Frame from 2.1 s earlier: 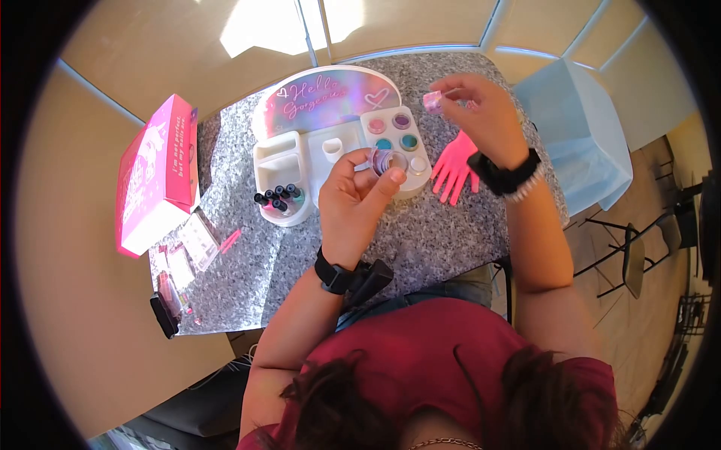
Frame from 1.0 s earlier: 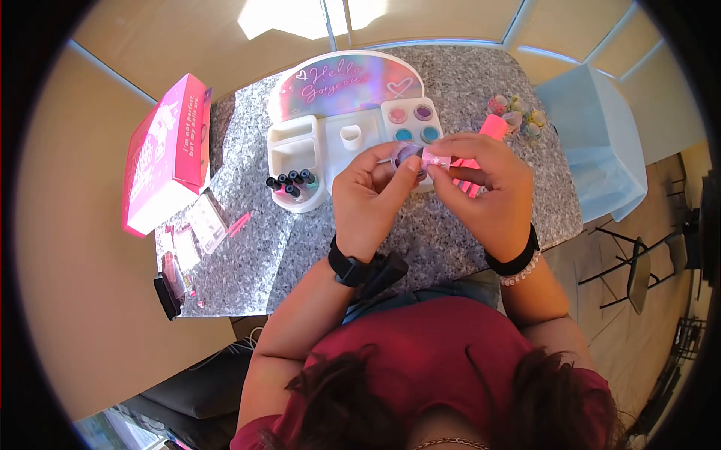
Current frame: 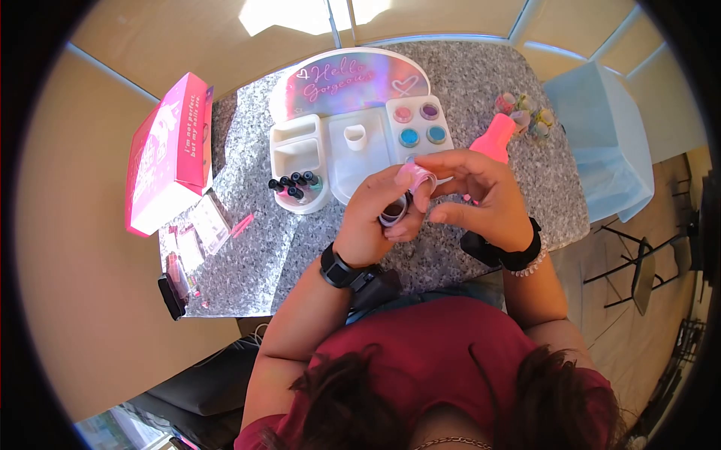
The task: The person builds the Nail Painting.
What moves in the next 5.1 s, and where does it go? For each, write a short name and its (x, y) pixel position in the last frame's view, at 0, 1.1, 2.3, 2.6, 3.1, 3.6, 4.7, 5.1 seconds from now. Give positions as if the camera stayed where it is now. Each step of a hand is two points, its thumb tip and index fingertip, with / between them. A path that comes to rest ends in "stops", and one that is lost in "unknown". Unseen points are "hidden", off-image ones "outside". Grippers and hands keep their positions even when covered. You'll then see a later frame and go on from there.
purple patterned sticker roll: (392, 209) (389, 215) (408, 217) (416, 203) (416, 202) (422, 184) (434, 173) (443, 186)
light pink sticker roll: (419, 178) (417, 162) (458, 176) (445, 199) (426, 201) hidden hidden hidden
left hand: (397, 164)/(426, 192) (377, 171)/(441, 160) (418, 176)/(460, 180) (409, 165)/(433, 149) (408, 170)/(428, 148) (402, 151)/(432, 141) (425, 165)/(426, 140) (440, 187)/(421, 147)
right hand: (431, 209)/(422, 159) (447, 178)/(455, 168) (462, 188)/(458, 173) (455, 202)/(454, 187) (436, 214)/(435, 200) (426, 203)/(426, 170) (436, 190)/(440, 157) (458, 199)/(438, 159)

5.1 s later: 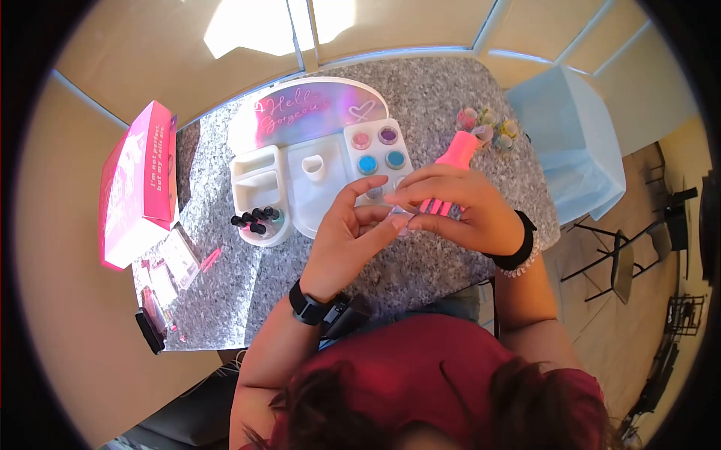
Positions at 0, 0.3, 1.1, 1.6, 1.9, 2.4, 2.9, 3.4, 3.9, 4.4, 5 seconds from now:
purple patterned sticker roll: (401, 216) (411, 231) (465, 85) (393, 166) (394, 174) (361, 217) (383, 210) (386, 197) (385, 199) (379, 201) hidden
pink sticker roll with white spots: (467, 118) (467, 118) (455, 104) (375, 198) (368, 184) (364, 192) (360, 198) (360, 196) (369, 192) (374, 200) (374, 203)
left hand: (398, 217)/(379, 176) (400, 228)/(388, 185) (353, 189)/(375, 173) (358, 205)/(351, 194) (365, 206)/(358, 189) (364, 211)/(360, 198) (359, 200)/(360, 181) (354, 198)/(364, 180) (372, 199)/(365, 178) (357, 187)/(376, 180) (356, 186)/(385, 196)
right hand: (416, 229)/(394, 191) (422, 253)/(397, 216) (456, 88)/(457, 74) (388, 186)/(387, 139) (389, 190)/(391, 144) (362, 235)/(351, 192) (378, 240)/(367, 192) (390, 212)/(384, 179) (384, 214)/(390, 177) (386, 212)/(378, 178) (407, 197)/(408, 170)

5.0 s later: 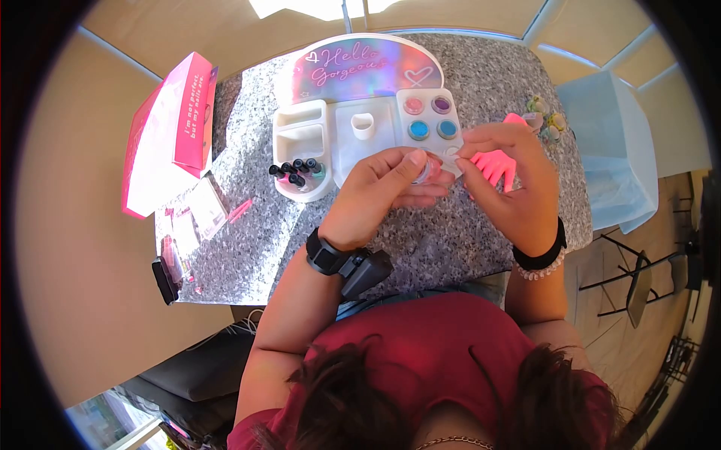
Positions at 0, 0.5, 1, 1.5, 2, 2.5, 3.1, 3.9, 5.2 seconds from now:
pink sticker roll with white spots: (425, 168) (416, 165) (430, 166) (559, 106) (539, 97) (564, 107) (474, 166) (477, 181) (435, 166)
pale lavender-white sticker roll: (534, 120) (534, 120) (534, 120) (534, 120) (530, 117) (525, 124) (430, 154) (427, 182) hidden
left hand: (411, 146)/(437, 162) (398, 135)/(429, 144) (433, 163)/(436, 150) (392, 138)/(415, 126) (385, 133)/(415, 127) (420, 156)/(425, 132) (431, 171)/(431, 146) (430, 180)/(437, 163) (424, 159)/(438, 151)
right hand: (464, 163)/(470, 135) (428, 188)/(428, 182) (434, 175)/(441, 145) (559, 107)/(567, 95) (537, 101)/(540, 88) (557, 116)/(558, 89) (467, 184)/(468, 139) (466, 200)/(473, 151) (445, 195)/(450, 163)

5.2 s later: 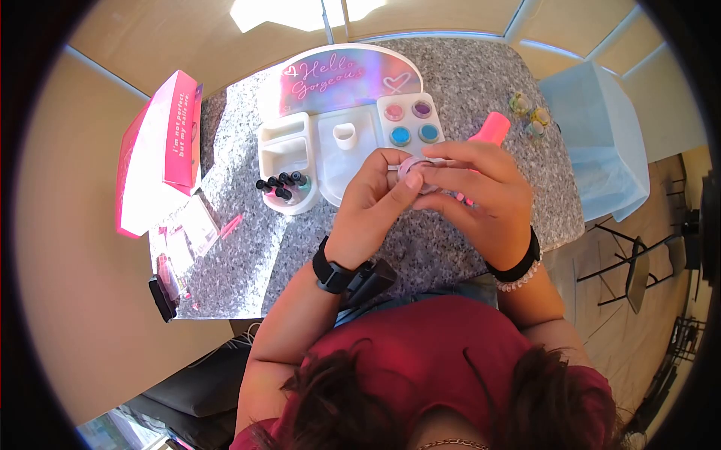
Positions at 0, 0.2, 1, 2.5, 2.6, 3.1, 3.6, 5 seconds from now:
pink sticker roll with white spots: (415, 172) (418, 175) (438, 209) (532, 113) (548, 113) (386, 207) (264, 165) (285, 163)
left hand: (403, 165)/(418, 157) (401, 158)/(423, 156) (434, 210)/(443, 193) (403, 179)/(405, 158) (386, 189)/(388, 164) (380, 223)/(362, 181) (262, 175)/(248, 159) (292, 143)/(276, 143)
right hand: (426, 200)/(428, 168) (420, 204)/(422, 148) (447, 203)/(429, 170) (534, 125)/(546, 107) (552, 120)/(562, 105) (418, 214)/(416, 191) (391, 235)/(370, 192) (532, 107)/(534, 103)

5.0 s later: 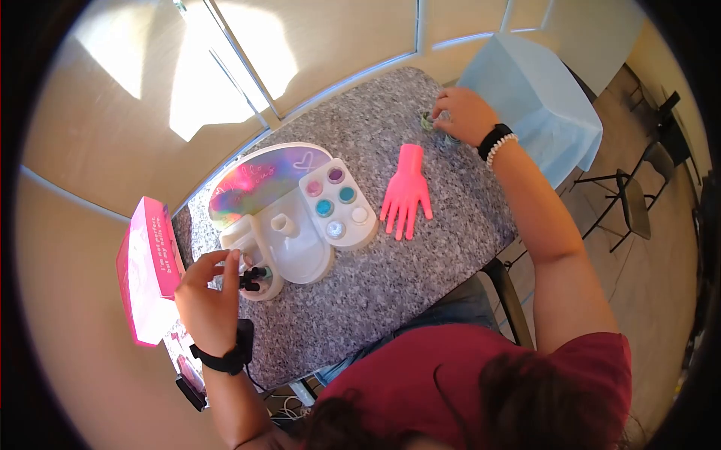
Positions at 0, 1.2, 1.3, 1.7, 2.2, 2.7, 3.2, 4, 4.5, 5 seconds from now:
green patterned sticker roll: (429, 121) (339, 244) (340, 244) (335, 241) (335, 239) (343, 239) (343, 249) (353, 246) (351, 276) (355, 281)
light blue sticker roll: (446, 139) (446, 139) (442, 142) (423, 157) (339, 238) (346, 234) hidden hidden hidden hidden
yellow patterned sticker roll: (450, 125) (450, 125) (450, 125) (450, 125) (450, 125) (450, 125) (450, 125) (411, 165) (368, 236) (376, 226)
left hand: (234, 252)/(226, 254) (309, 234)/(338, 227) (313, 233)/(340, 224) (304, 230)/(333, 215) (307, 230)/(333, 222) (322, 233)/(339, 232) (337, 240)/(351, 220) (348, 242)/(355, 221) (385, 276)/(374, 252) (386, 285)/(376, 271)
right hand: (438, 119)/(439, 115) (428, 143)/(429, 133) (446, 132)/(454, 123) (425, 166)/(431, 154) (357, 247)/(347, 240) (351, 257)/(345, 247) (347, 261)/(333, 234) (410, 176)/(400, 153) (365, 238)/(359, 217) (389, 178)/(389, 183)

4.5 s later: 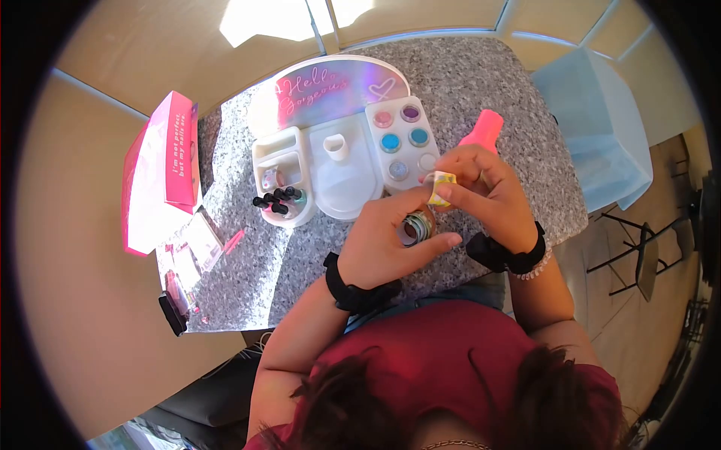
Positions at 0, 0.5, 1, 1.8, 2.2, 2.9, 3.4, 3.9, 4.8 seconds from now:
green patterned sticker roll: (416, 227) (418, 234) (421, 242) (420, 237) (405, 209) (408, 186) (413, 189) (325, 169) (283, 174)
yellow patterned sticker roll: (443, 189) (452, 182) (446, 197) (438, 192) (453, 179) (421, 196) (419, 190) hidden hidden
left hand: (451, 239)/(445, 208) (450, 249)/(442, 230) (454, 260)/(461, 189) (456, 262)/(451, 192) (410, 185)/(417, 166) (409, 187)/(410, 149) (398, 180)/(396, 145) (304, 197)/(299, 154) (205, 294)/(203, 272)
right hand: (444, 189)/(442, 164) (483, 136)/(478, 141) (438, 209)/(440, 181) (442, 200)/(439, 172) (458, 189)/(459, 159) (435, 201)/(432, 188) (427, 202)/(430, 179) (341, 183)/(336, 162) (293, 161)/(273, 173)

